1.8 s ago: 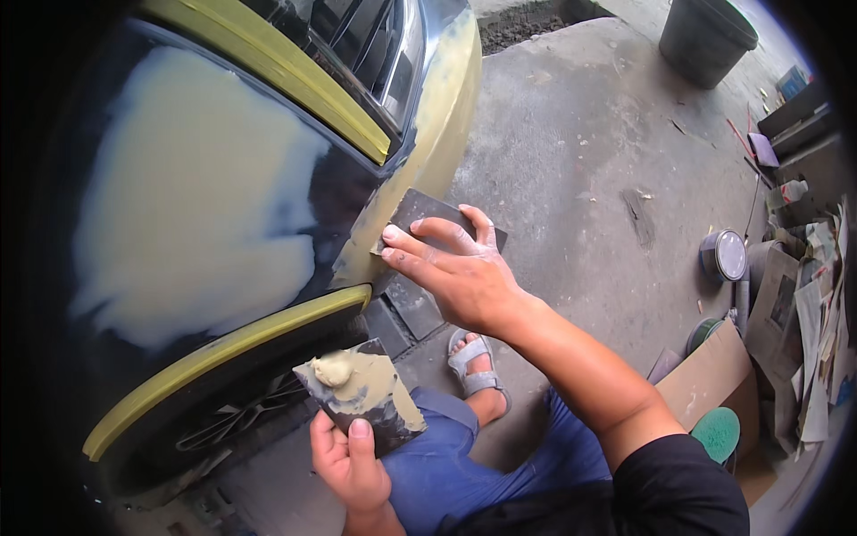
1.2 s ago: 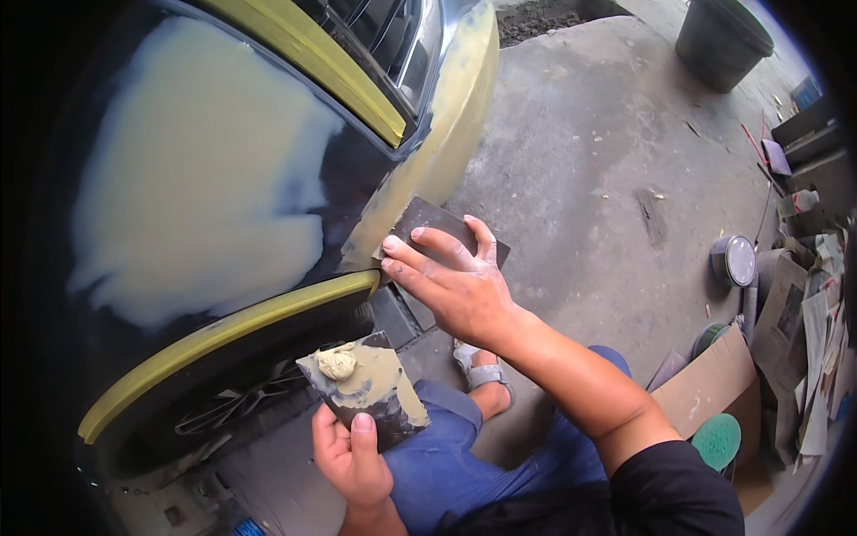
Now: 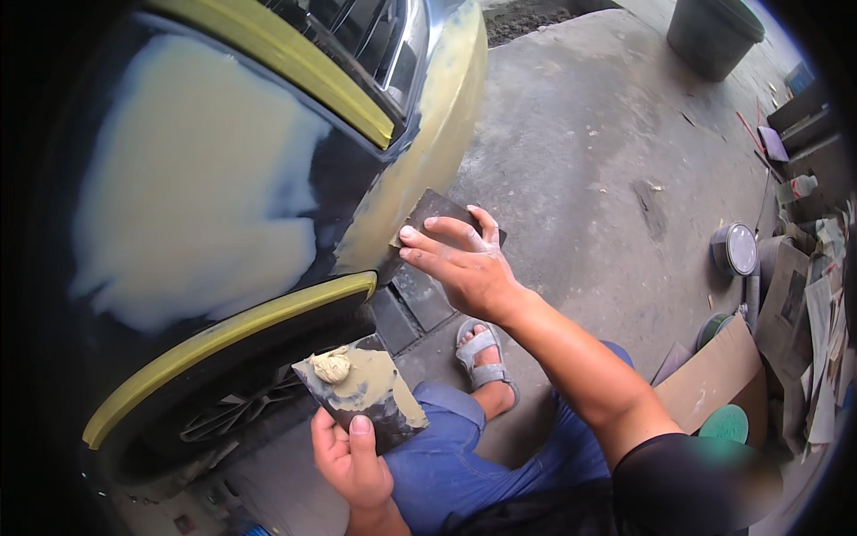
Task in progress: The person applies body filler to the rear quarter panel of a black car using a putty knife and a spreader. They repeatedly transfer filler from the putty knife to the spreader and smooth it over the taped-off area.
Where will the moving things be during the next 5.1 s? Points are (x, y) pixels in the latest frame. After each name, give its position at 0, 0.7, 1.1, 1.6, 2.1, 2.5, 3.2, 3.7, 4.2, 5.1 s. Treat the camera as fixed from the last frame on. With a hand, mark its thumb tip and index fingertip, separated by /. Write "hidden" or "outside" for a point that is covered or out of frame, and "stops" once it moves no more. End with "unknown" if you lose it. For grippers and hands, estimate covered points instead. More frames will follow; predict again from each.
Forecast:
wide putty knife loaded with filler: (362, 391) (367, 389) (360, 391) (360, 390) (359, 382) (363, 369) (363, 386) stops
flat rectangular metal spreader: (446, 225) (456, 205) (457, 190) (464, 142) (461, 121) (441, 200) (457, 151) (443, 162) (441, 201) (455, 240)
left hand: (359, 421)/(342, 389) (364, 418)/(344, 387) (357, 420)/(335, 388) (356, 419)/(338, 389) (355, 413)/(335, 381) (358, 399)/(340, 369) (360, 419)/(338, 384) stops
right hand: (436, 266)/(409, 255) (449, 248)/(416, 234) (451, 234)/(423, 219) (469, 190)/(431, 166) (480, 158)/(443, 108) (456, 242)/(415, 200) (453, 199)/(406, 180) (445, 217)/(396, 193) (427, 251)/(388, 235) (443, 282)/(413, 268)

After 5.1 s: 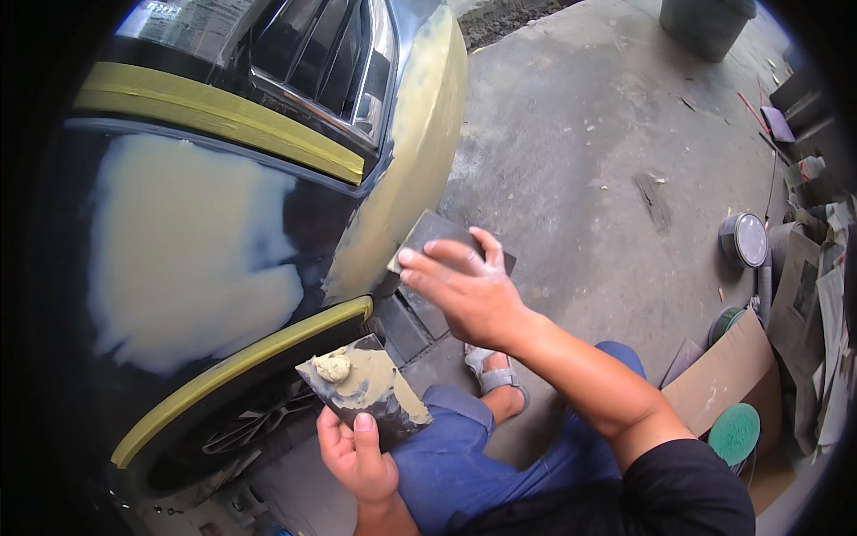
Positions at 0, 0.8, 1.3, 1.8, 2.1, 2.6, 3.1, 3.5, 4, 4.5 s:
wide putty knife loaded with filler: (364, 390) (362, 396) (366, 389) (366, 389) (368, 385) (368, 388) (366, 389) (369, 387) (381, 378) (399, 406)
flat rectangular metal spreader: (450, 251) (432, 243) (428, 234) (434, 215) (435, 253) (448, 237) (452, 177) (479, 172) (488, 352) (588, 369)
left hand: (361, 416)/(343, 388) (360, 421)/(339, 393) (363, 416)/(340, 386) (362, 416)/(342, 388) (364, 414)/(344, 386) (364, 416)/(343, 386) (365, 418)/(344, 387) (365, 415)/(345, 385) (379, 403)/(363, 374) (383, 428)/(368, 390)
right hand: (440, 290)/(411, 279) (427, 281)/(402, 262) (427, 276)/(399, 258) (441, 253)/(415, 226) (443, 292)/(415, 270) (443, 277)/(406, 262) (453, 223)/(415, 209) (471, 214)/(436, 204) (481, 385)/(455, 347) (600, 396)/(609, 340)

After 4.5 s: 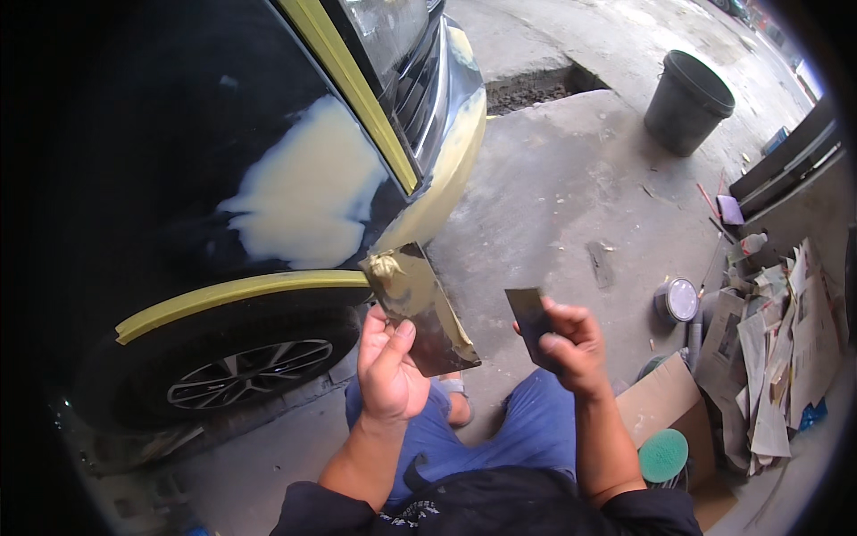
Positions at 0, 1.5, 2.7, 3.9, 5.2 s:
wide putty knife loaded with filler: (420, 311) (561, 352) (457, 309) (331, 333) hidden
flat rectangular metal spreader: (533, 326) hidden (505, 319) (502, 250) (131, 247)
left hand: (405, 326)/(403, 299) (480, 379)/(500, 349) (438, 339)/(428, 298) (289, 340)/(321, 300) unknown
right hand: (541, 346)/(547, 307) (585, 351)/(607, 287) (514, 362)/(489, 336) (520, 272)/(510, 205) (123, 331)/(97, 254)

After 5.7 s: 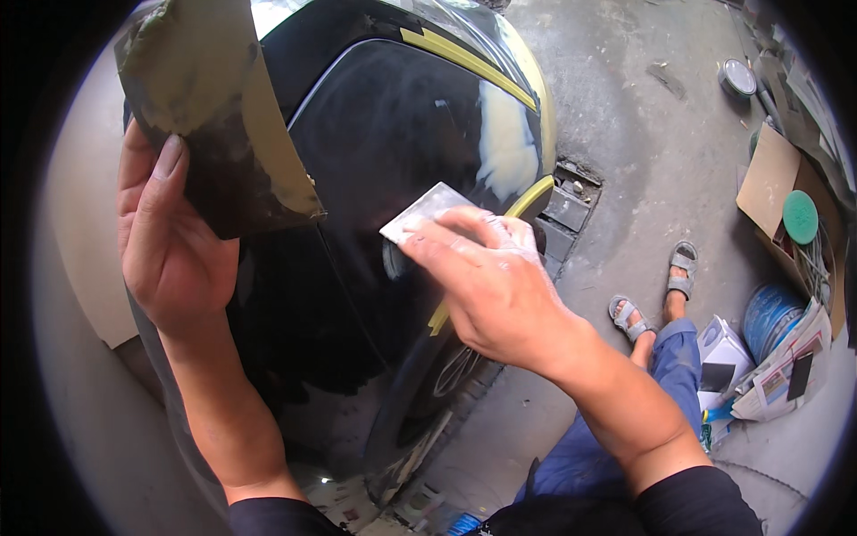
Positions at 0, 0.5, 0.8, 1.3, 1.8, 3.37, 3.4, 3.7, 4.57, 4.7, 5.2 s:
wide putty knife loaded with filler: (217, 121) (221, 115) (218, 127) (216, 146) (203, 148) (200, 176) (201, 175) (193, 183) (220, 176) (221, 182) (207, 214)
flat rectangular metal spreader: (434, 221) (478, 210) (481, 120) (488, 123) (482, 170) (488, 107) (490, 116) (491, 196) (512, 166) (518, 116) (508, 122)
left hand: (150, 182)/(165, 89) (163, 181)/(180, 85) (169, 181)/(178, 98) (180, 193)/(179, 118) (165, 195)/(171, 114) (175, 215)/(174, 133) (175, 215)/(175, 133) (167, 218)/(165, 138) (189, 225)/(182, 136) (190, 232)/(179, 142) (189, 241)/(176, 166)
right hand: (458, 279)/(411, 242) (510, 264)/(460, 221) (510, 163)/(468, 120) (513, 156)/(469, 122) (499, 217)/(469, 188) (517, 140)/(475, 107) (514, 147)/(472, 115) (506, 239)/(477, 212) (531, 187)/(499, 152) (531, 140)/(502, 109) (521, 141)/(492, 111)

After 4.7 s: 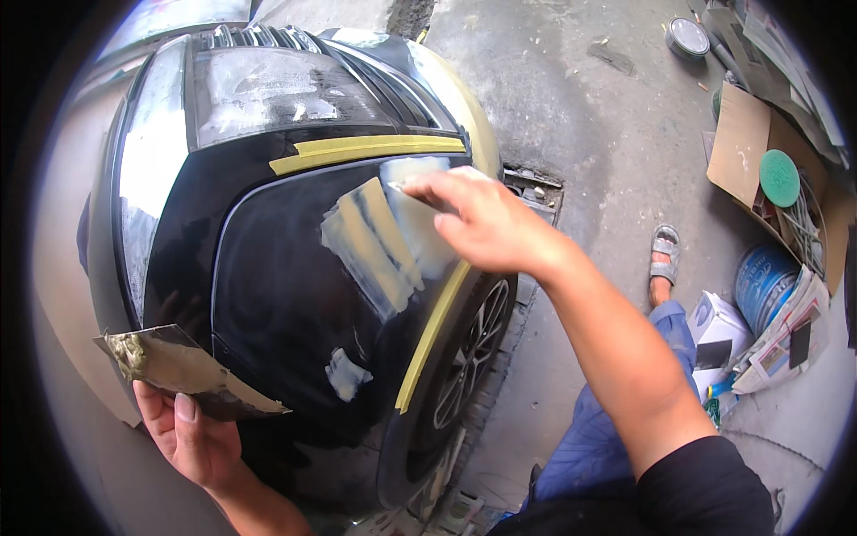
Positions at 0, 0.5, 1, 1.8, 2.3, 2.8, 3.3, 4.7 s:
wide putty knife loaded with filler: (188, 373) (189, 386) (186, 390) (189, 381) (186, 372) (187, 384) (180, 368) (267, 344)
flat rectangular metal spreader: (431, 192) (422, 202) (414, 224) (391, 193) (437, 283) (383, 201) (420, 301) (350, 259)
left hand: (185, 416)/(143, 356) (186, 415)/(148, 351) (179, 411)/(143, 353) (184, 409)/(145, 349) (177, 402)/(144, 344) (181, 412)/(145, 352) (173, 407)/(138, 344) (246, 378)/(228, 315)
right hand: (450, 216)/(413, 188) (439, 221)/(403, 194) (437, 256)/(398, 228) (419, 212)/(377, 190) (458, 312)/(421, 296) (408, 223)/(370, 196) (439, 341)/(404, 325) (399, 330)/(337, 302)

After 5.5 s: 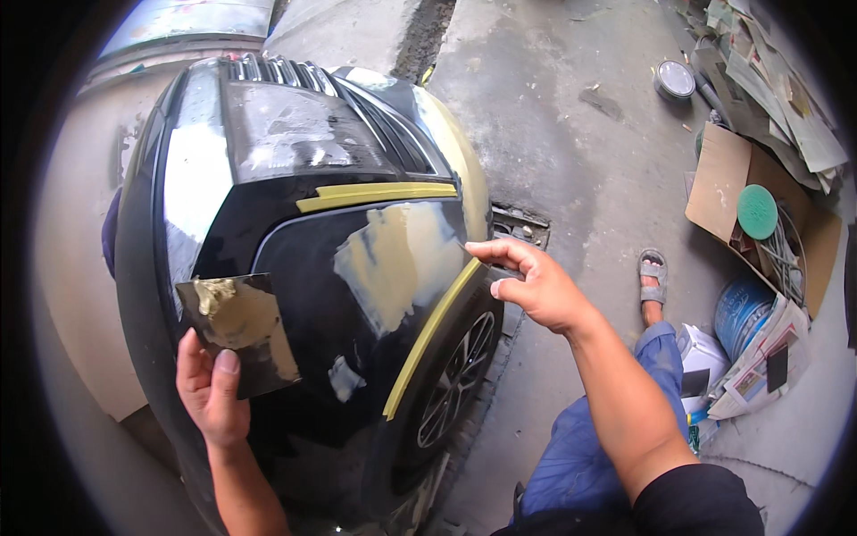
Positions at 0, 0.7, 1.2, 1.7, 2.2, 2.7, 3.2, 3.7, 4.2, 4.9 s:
wide putty knife loaded with filler: (241, 332) (253, 223) (254, 230) (254, 228) (257, 231) (257, 235) (259, 230) (258, 213) (266, 192) (293, 213)
flat rectangular metal spreader: (501, 264) (424, 217) (413, 217) (411, 216) (424, 215) (434, 213) (430, 215) (422, 229) (431, 278) (366, 242)
left hand: (223, 357)/(207, 310) (224, 243)/(212, 207) (229, 249)/(213, 215) (229, 246)/(212, 208) (231, 252)/(216, 209) (234, 254)/(218, 212) (233, 249)/(216, 211) (231, 227)/(219, 193) (235, 198)/(224, 160) (275, 227)/(266, 195)
right hand: (497, 287)/(470, 250) (436, 240)/(411, 214) (431, 246)/(406, 219) (425, 244)/(401, 218) (442, 240)/(414, 220) (448, 238)/(423, 215) (443, 240)/(421, 217) (439, 254)/(413, 230) (445, 308)/(423, 286) (370, 296)/(351, 261)

